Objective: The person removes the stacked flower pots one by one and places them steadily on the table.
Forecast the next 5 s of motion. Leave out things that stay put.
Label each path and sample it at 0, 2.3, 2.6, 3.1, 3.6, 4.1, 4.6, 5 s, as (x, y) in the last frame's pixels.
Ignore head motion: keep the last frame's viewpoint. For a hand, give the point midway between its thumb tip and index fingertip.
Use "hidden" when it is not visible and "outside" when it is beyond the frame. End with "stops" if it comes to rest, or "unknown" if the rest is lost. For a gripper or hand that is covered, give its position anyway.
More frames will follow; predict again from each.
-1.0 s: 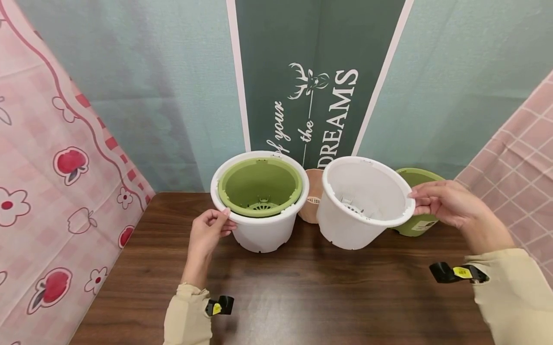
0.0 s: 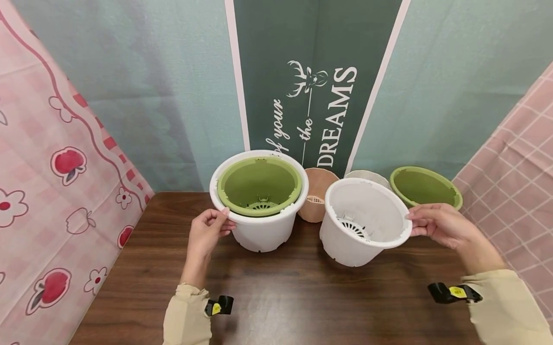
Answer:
small white plastic flower pot: (364, 221) hidden (354, 234) stops

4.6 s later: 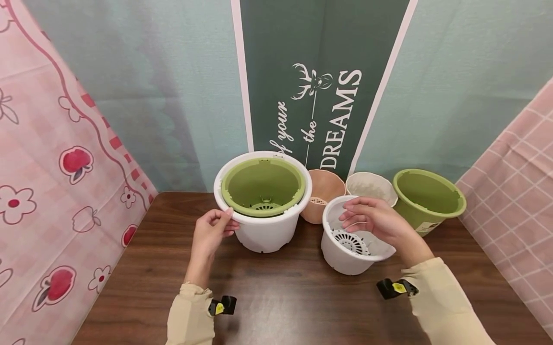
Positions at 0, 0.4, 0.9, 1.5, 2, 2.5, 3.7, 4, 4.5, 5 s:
left hand: (234, 216) (234, 216) (234, 215) (235, 215) (235, 215) (234, 214) (226, 198) (226, 194) (230, 191) (233, 193)
right hand: (352, 210) (332, 210) (317, 206) (311, 202) stops

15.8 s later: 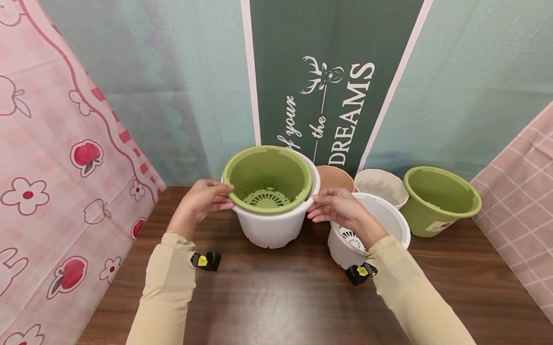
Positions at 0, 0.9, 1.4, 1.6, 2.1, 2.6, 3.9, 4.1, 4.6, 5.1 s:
left hand: (236, 190) (236, 189) (239, 190) (239, 189) (238, 187) (238, 185) (238, 182) (237, 181) (234, 177) (233, 173)

